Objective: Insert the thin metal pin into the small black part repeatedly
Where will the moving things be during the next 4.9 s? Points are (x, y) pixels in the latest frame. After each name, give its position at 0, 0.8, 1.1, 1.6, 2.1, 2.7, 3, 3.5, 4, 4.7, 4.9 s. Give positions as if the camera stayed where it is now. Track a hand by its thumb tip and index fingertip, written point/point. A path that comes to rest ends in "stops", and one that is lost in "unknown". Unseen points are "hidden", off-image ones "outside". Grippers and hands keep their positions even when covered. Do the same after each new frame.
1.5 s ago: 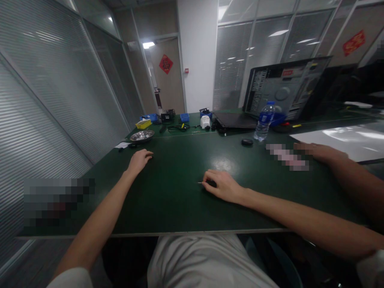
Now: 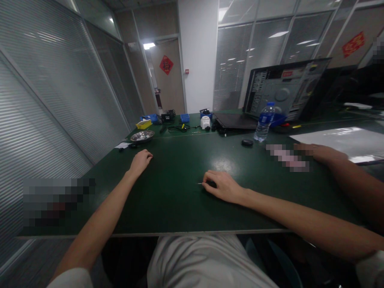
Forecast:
small black part: (151, 158) (188, 178) (193, 182) (193, 182) (196, 183) (197, 183) (196, 182) (197, 183) stops
left hand: (152, 157)/(153, 157) (187, 179)/(192, 173) (186, 175)/(197, 177) (186, 183)/(197, 181) (196, 185)/(197, 183) (196, 185)/(198, 183) (195, 184)/(197, 181) (196, 185)/(198, 183) (199, 186)/(202, 184) stops

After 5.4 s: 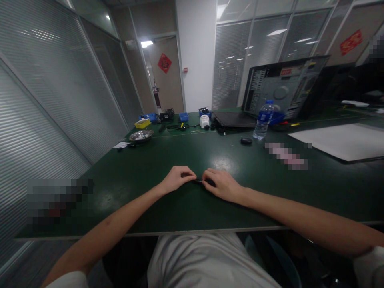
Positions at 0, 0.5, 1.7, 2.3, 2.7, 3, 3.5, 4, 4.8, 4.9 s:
small black part: (198, 181) (197, 182) (182, 168) (146, 156) stops
left hand: (195, 178)/(197, 179) (193, 176)/(195, 178) (181, 170)/(185, 166) (147, 157)/(148, 154) (146, 159)/(148, 156) (145, 158)/(147, 155) (144, 157)/(145, 157) stops

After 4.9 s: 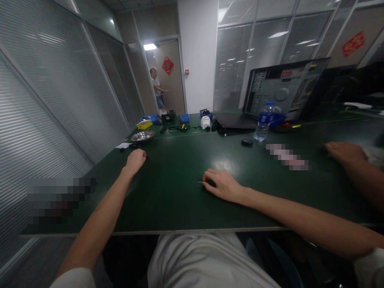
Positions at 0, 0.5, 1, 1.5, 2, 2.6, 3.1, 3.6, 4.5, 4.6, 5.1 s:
thin metal pin: (200, 182) (200, 182) (200, 181) (201, 181) (201, 181) (200, 181) (200, 181) (200, 180) (204, 175) stops
small black part: (146, 157) (183, 173) (197, 183) (197, 183) (197, 183) (200, 185) (199, 182) (199, 181) (203, 181) (204, 184) (192, 177)
left hand: (145, 158)/(146, 158) (181, 175)/(183, 171) (195, 185)/(197, 182) (195, 184)/(198, 181) (195, 184)/(198, 181) (199, 186)/(200, 183) (198, 183)/(199, 182) (198, 180)/(199, 180) (200, 184)/(203, 180) (201, 187)/(204, 183) (191, 178)/(193, 176)
right hand: (206, 184)/(205, 183) (206, 184)/(205, 183) (206, 184)/(205, 183) (206, 184)/(206, 182) (206, 183)/(205, 182) (203, 184)/(203, 183) (204, 185)/(204, 183) (204, 183)/(204, 182) (207, 177)/(208, 177) stops

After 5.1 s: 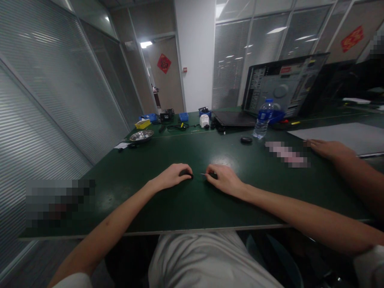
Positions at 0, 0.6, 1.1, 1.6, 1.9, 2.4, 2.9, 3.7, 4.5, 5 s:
small black part: (192, 176) (157, 161) (142, 158) (142, 157) (141, 157) (140, 157) (142, 157) (141, 158) (142, 159) (171, 165)
left hand: (191, 177)/(193, 175) (158, 160)/(160, 160) (142, 158)/(143, 156) (141, 158)/(143, 156) (140, 157)/(142, 156) (140, 158)/(141, 156) (141, 157)/(142, 156) (143, 158)/(142, 157) (143, 158)/(143, 156) (171, 165)/(171, 164)

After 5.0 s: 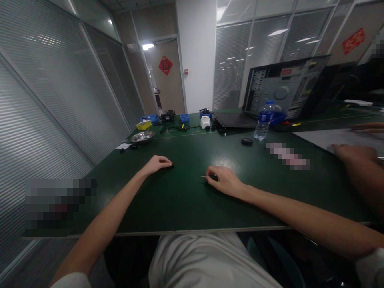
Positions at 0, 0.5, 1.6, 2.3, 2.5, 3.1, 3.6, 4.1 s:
small black part: (172, 166) (198, 178) (200, 182) (197, 181) (197, 181) (192, 174) (151, 157) (141, 155)
left hand: (172, 165)/(172, 165) (195, 177)/(198, 176) (200, 183)/(201, 181) (192, 176)/(195, 173) (195, 179)/(199, 175) (190, 175)/(192, 173) (151, 158)/(153, 157) (141, 157)/(143, 155)

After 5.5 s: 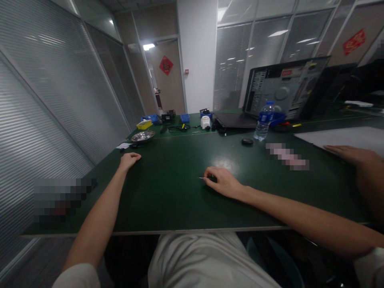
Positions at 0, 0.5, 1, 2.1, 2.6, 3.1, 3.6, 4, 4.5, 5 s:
small black part: (140, 158) (141, 158) (156, 159) (198, 182) (198, 182) (198, 181) (195, 180) (195, 180) (193, 175) (141, 159)
left hand: (140, 158)/(140, 157) (141, 157)/(141, 157) (157, 159)/(157, 158) (197, 183)/(199, 180) (198, 183)/(200, 179) (198, 182)/(199, 179) (194, 174)/(198, 174) (192, 179)/(199, 174) (193, 176)/(194, 173) (142, 159)/(143, 156)

